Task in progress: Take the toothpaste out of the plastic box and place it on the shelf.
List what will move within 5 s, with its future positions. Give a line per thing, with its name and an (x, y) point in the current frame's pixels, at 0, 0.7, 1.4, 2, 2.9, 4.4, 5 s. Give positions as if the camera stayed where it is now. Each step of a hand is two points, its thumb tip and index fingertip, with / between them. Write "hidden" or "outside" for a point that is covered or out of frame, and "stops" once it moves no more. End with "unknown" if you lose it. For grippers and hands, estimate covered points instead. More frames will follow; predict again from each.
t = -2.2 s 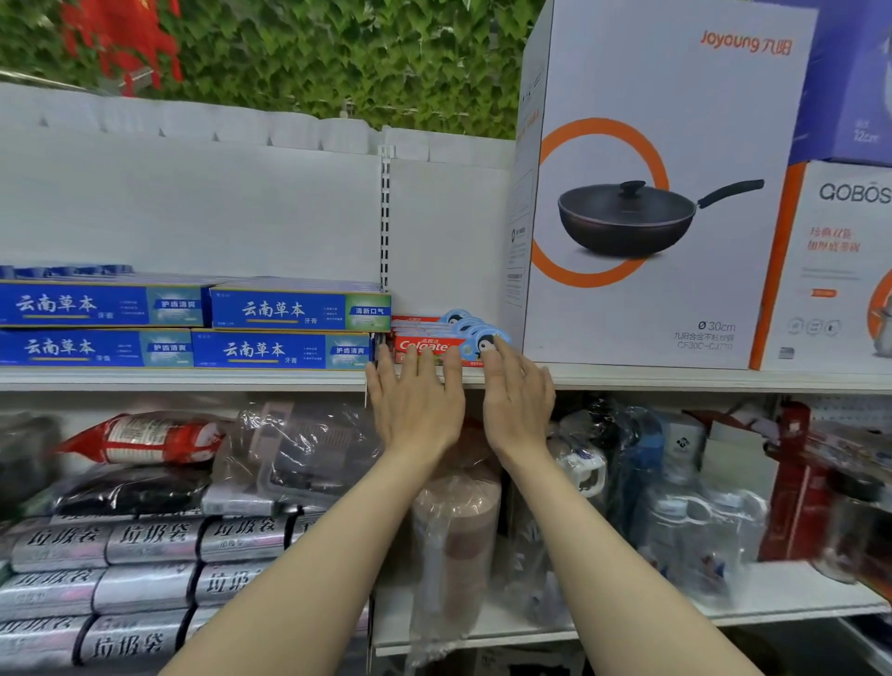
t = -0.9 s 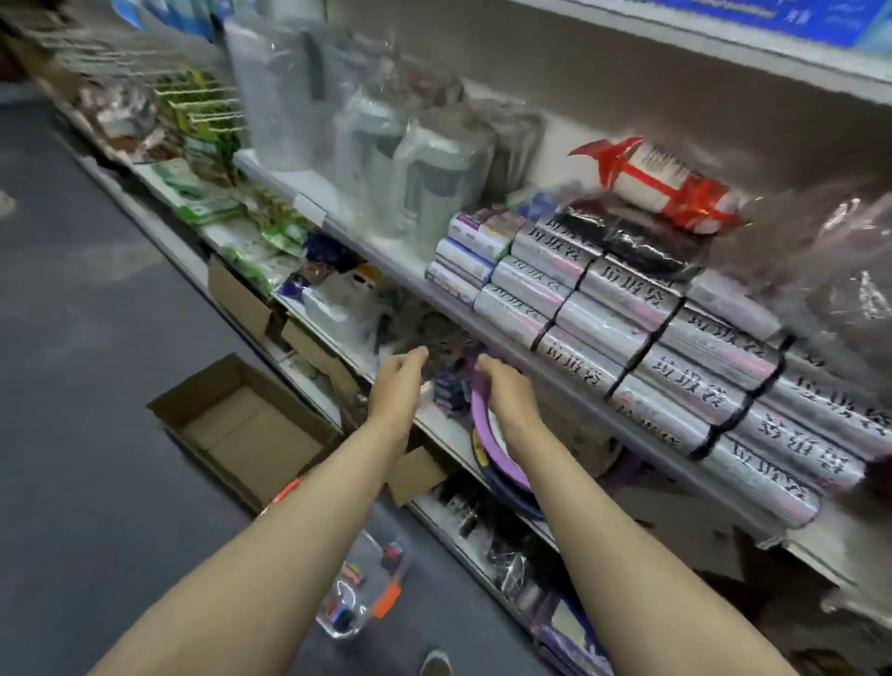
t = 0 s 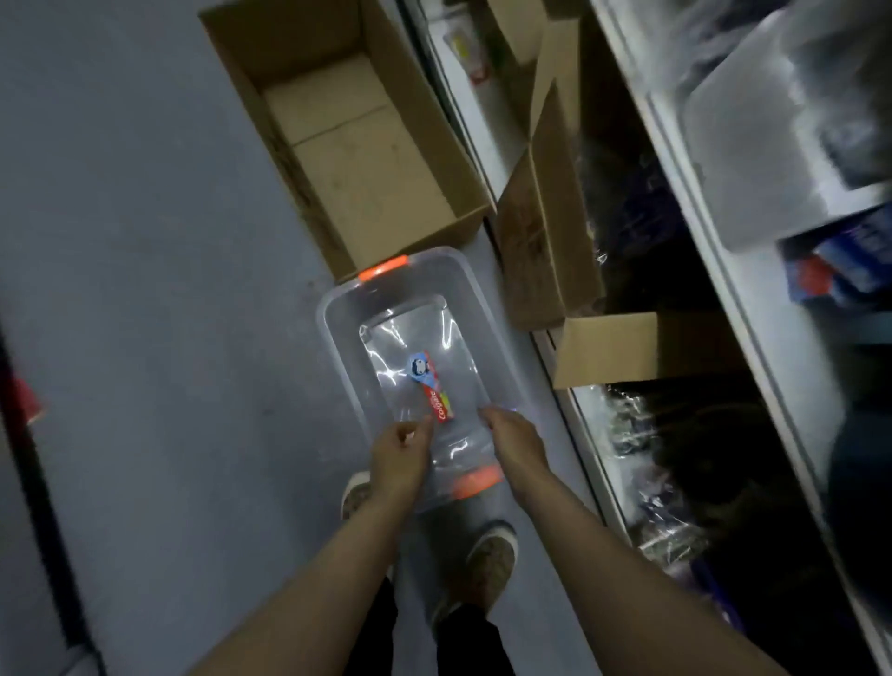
red and blue Colgate toothpaste box: (431, 387) (432, 386) (437, 397) (442, 383) (610, 295) hidden hidden
red and blue Colgate toothpaste box: hidden (383, 413) (406, 417) (426, 422) (431, 486) hidden hidden
left hand: (426, 418)/(433, 436) (422, 432)/(412, 401) (426, 425)/(413, 409) (436, 404)/(419, 398) (384, 383)/(375, 371) unknown
right hand: (484, 410)/(476, 422) (427, 385)/(449, 381) (427, 392)/(452, 390) (432, 381)/(444, 389) (624, 307)/(637, 294) unknown

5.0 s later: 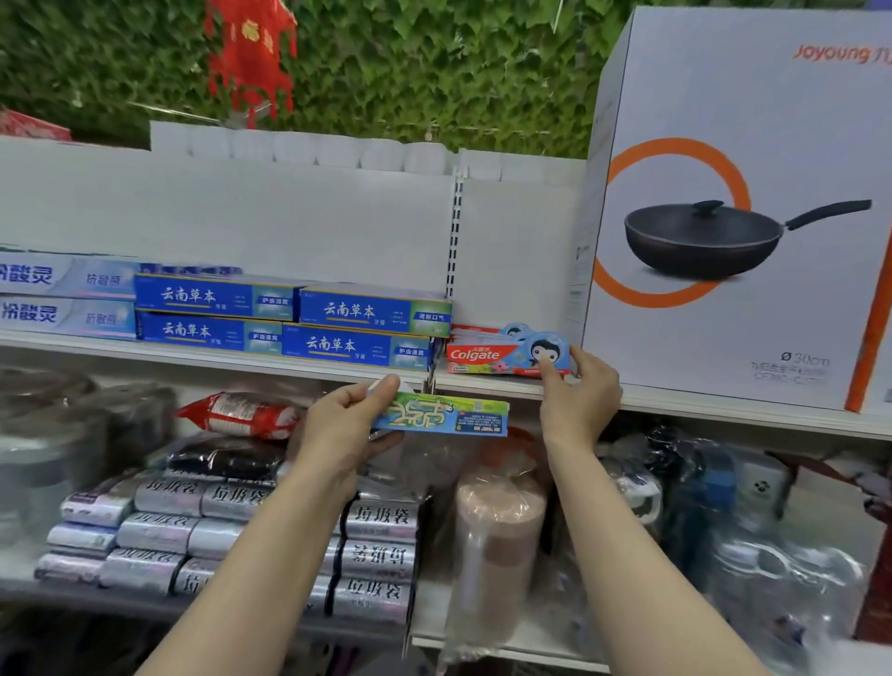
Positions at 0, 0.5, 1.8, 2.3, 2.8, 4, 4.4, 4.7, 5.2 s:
red and blue Colgate toothpaste box: (438, 413) (418, 387) (507, 362) stops
left hand: (396, 380)/(393, 392) (452, 345)/(409, 365) (492, 367)/(468, 349) (448, 365)/(452, 360) (240, 473)/(253, 485) outside outside outside outside
right hand: (544, 359)/(570, 346) (442, 375)/(459, 352) (548, 366)/(583, 360) (521, 377)/(570, 365) (298, 470)/(311, 470) outside outside outside outside

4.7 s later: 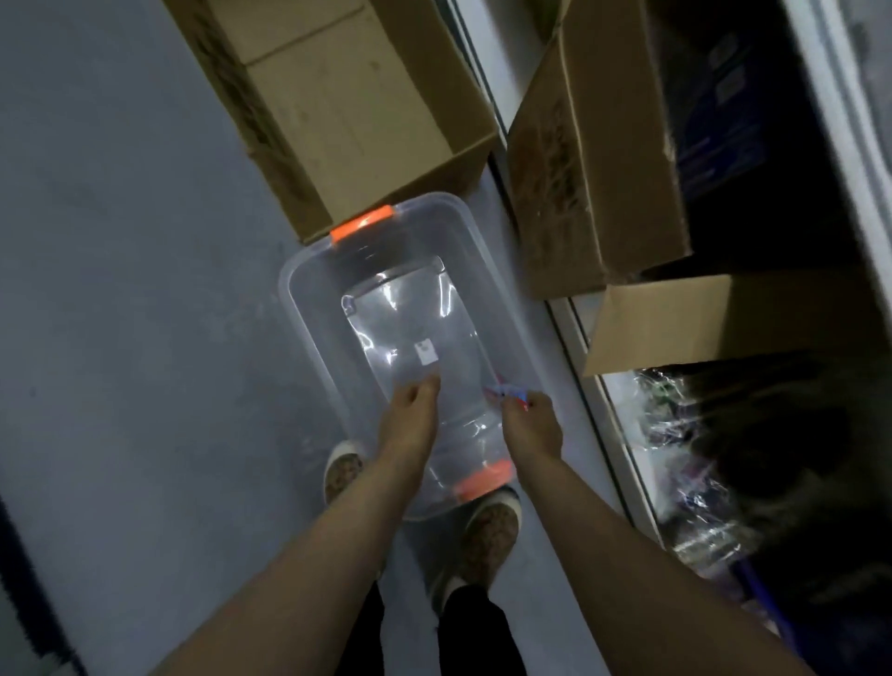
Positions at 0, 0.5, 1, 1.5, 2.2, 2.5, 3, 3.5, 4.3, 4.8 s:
red and blue Colgate toothpaste box: (507, 396) (438, 396) (444, 395) (456, 385) outside hidden hidden hidden hidden hidden
left hand: (431, 378)/(441, 390) (398, 380)/(410, 393) (406, 376)/(418, 391) (394, 359)/(422, 385) unknown
right hand: (502, 393)/(495, 389) (477, 390)/(485, 386) (459, 386)/(463, 376) (473, 367)/(488, 364) unknown

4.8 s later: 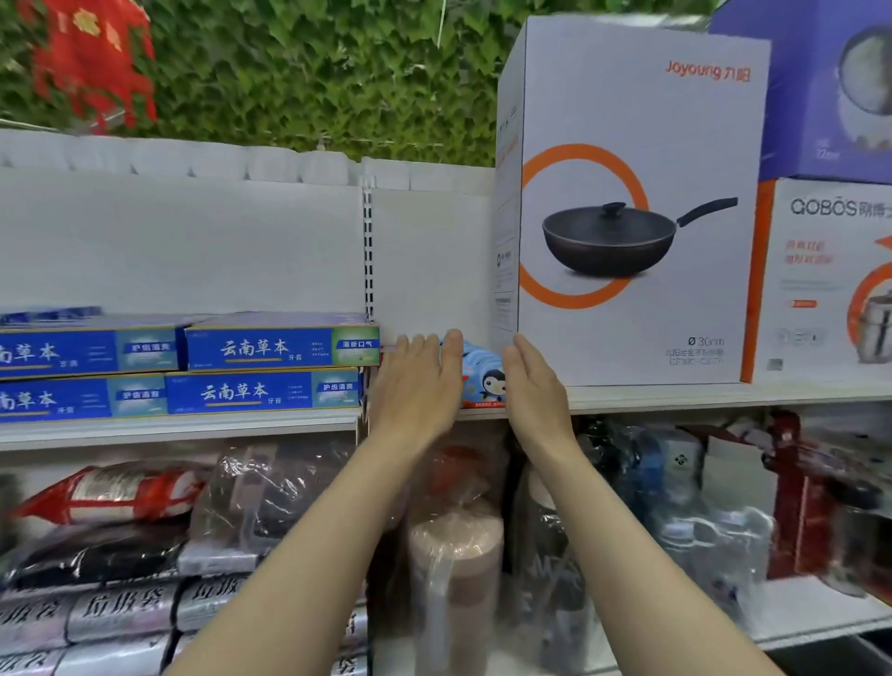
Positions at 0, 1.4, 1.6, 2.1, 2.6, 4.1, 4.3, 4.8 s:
red and blue Colgate toothpaste box: (467, 385) (451, 408) stops
left hand: (436, 342)/(430, 334) (456, 332)/(433, 340) (458, 337)/(431, 343) (456, 337)/(426, 347) (455, 336)/(417, 344) (452, 336)/(409, 344) (455, 334)/(410, 344) (459, 330)/(414, 342)
right hand: (513, 347)/(508, 333) (475, 325)/(451, 353) (475, 320)/(449, 352) (473, 323)/(457, 347) (457, 308)/(457, 341) (453, 312)/(440, 349) stops

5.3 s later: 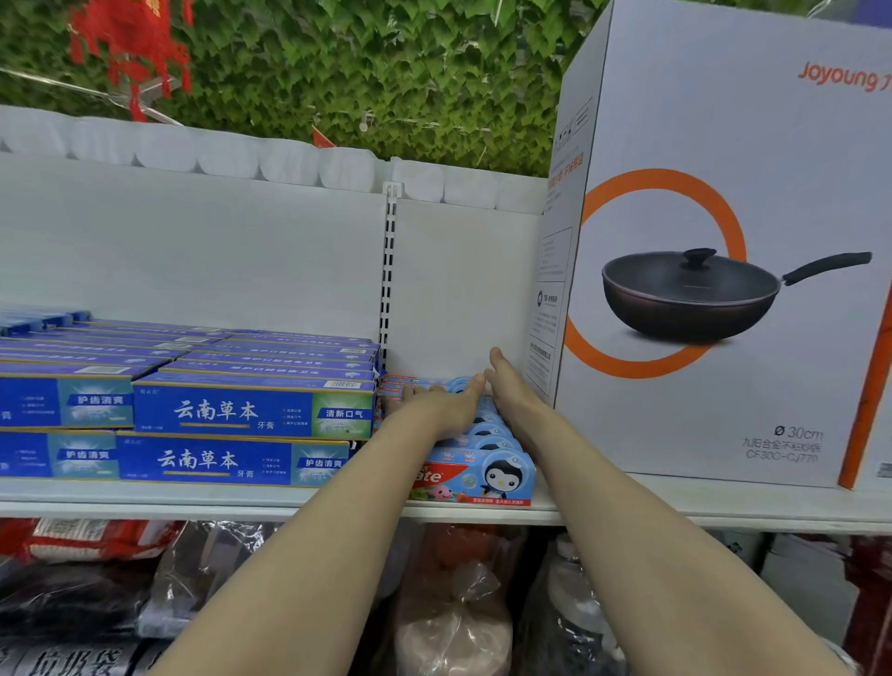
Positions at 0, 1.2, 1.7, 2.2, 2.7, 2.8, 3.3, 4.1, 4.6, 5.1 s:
red and blue Colgate toothpaste box: (464, 477) (492, 483) (438, 476) stops
left hand: (481, 383)/(430, 384) (487, 471)/(447, 421) (442, 419)/(431, 406) (208, 467)/(250, 402) (123, 448)/(197, 404) (109, 430)/(196, 402) (267, 325)/(277, 343) (316, 343)/(308, 341) (317, 341)/(306, 338) (297, 303)/(292, 337)
right hand: (489, 354)/(476, 384) (469, 458)/(514, 392) (501, 398)/(516, 365) (356, 415)/(357, 375) (254, 429)/(279, 389) (253, 423)/(269, 388) (327, 333)/(341, 334) (345, 313)/(330, 354) stops

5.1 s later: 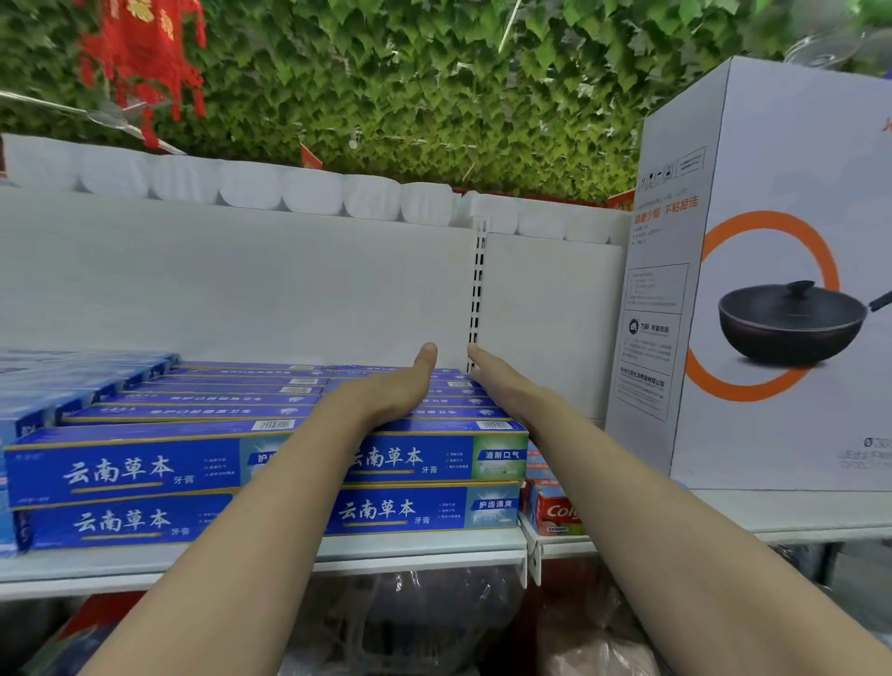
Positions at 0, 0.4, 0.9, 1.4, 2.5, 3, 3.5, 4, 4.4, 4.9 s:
left hand: (438, 344)/(407, 373) (444, 354)/(407, 371) (441, 348)/(408, 385) (369, 494)/(375, 474) (21, 584)/(88, 491) (46, 517)/(79, 458) (75, 579)/(98, 502) outside outside outside
right hand: (468, 346)/(450, 391) (472, 347)/(461, 387) (483, 337)/(473, 353) (502, 493)/(505, 436) (206, 535)/(249, 466) (187, 511)/(238, 452) (212, 531)/(239, 474) outside/(44, 502) outside outside

